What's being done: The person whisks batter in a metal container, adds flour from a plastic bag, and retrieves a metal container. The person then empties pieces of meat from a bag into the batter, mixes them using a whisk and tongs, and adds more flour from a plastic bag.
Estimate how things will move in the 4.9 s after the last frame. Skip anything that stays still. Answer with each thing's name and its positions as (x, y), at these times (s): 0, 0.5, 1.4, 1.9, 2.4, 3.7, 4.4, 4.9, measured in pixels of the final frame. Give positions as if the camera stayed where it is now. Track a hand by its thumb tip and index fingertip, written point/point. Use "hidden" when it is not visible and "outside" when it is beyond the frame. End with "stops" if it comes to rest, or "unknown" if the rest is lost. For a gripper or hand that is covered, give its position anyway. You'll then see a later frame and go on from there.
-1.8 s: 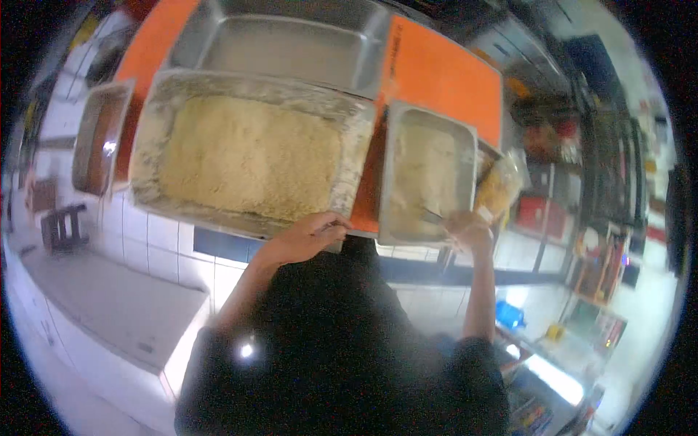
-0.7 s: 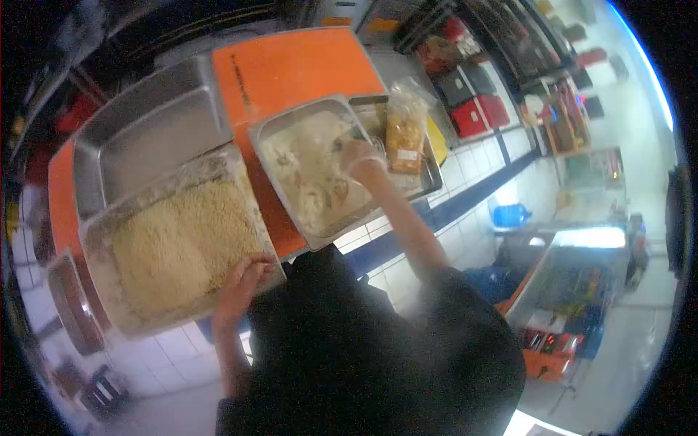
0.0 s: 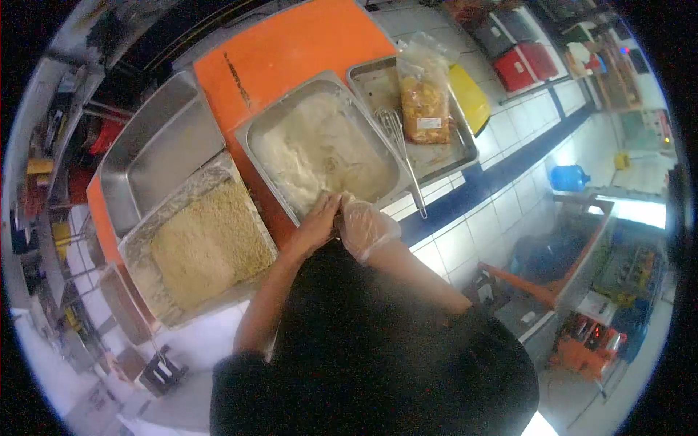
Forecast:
red-handled metal tongs: (337, 204) (357, 181) (362, 166) (337, 163) (327, 177) (350, 171) (323, 160) (319, 204)
left hand: (339, 210)/(334, 195) (334, 204)/(332, 197) (344, 185)/(339, 179) (310, 183)/(301, 183) (309, 199)/(294, 197) (327, 193)/(320, 192) (309, 187)/(294, 184) (305, 228)/(289, 227)
right hand: (342, 226)/(346, 215) (414, 171)/(418, 159) (406, 171)/(403, 170) stops

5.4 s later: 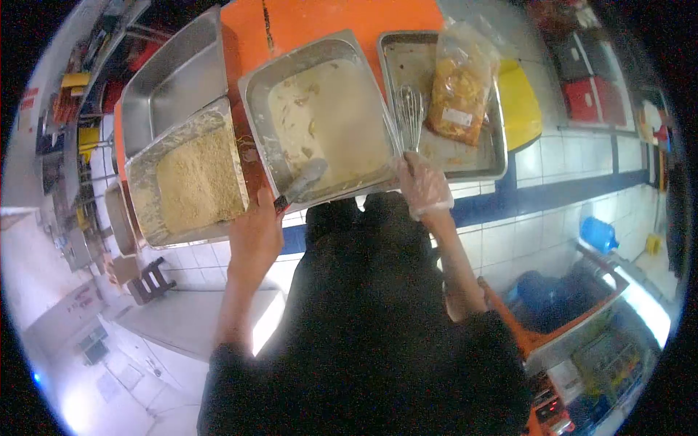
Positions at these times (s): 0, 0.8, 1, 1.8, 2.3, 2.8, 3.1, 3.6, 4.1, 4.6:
red-handled metal tongs: (294, 190) (375, 212) (444, 183) hidden hidden hidden (436, 178) stops
clear plastic flour bag: hidden hidden hidden (268, 228) (270, 215) (229, 306) (204, 305) (236, 128) (245, 83) (244, 76)
left hand: (279, 213)/(265, 204) (365, 244)/(359, 228) (406, 256)/(402, 236) (355, 289)/(358, 290) (349, 285)/(353, 285) (259, 299)/(263, 276) (230, 299)/(222, 279) (225, 213)/(198, 209) (212, 152)/(180, 163) (217, 120)/(178, 132)
right hand: (401, 164)/(406, 159) (354, 223)/(363, 209) (406, 207)/(415, 199) (312, 236)/(313, 229) (279, 195)/(281, 191) (239, 277)/(233, 269) (193, 223)/(189, 196) (302, 58)/(304, 67) (304, 56)/(305, 61) (308, 47)/(304, 58)

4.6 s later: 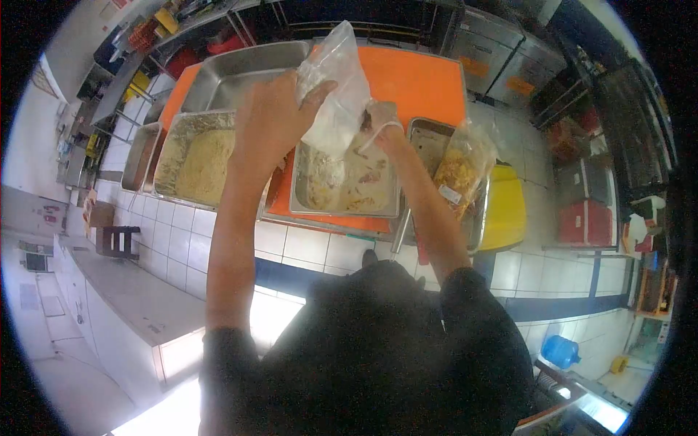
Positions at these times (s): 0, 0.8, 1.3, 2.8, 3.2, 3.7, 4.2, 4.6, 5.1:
clear plastic flour bag: (333, 90) (327, 108) (328, 116) (332, 125) (334, 124) (331, 118) (326, 138) (308, 165) (299, 184)
left hand: (333, 90)/(300, 87) (337, 116)/(328, 104) (334, 117)/(326, 109) (323, 127)/(318, 125) (321, 131)/(317, 128) (302, 122)/(294, 114) (298, 158)/(292, 139) (281, 204)/(278, 204) (276, 231)/(272, 227)
right hand: (366, 101)/(360, 107) (343, 103)/(331, 101) (341, 105)/(328, 101) (339, 108)/(326, 110) (334, 111)/(321, 109) (355, 115)/(348, 110) (366, 107)/(356, 111) (351, 107)/(350, 102) (399, 143)/(397, 141)

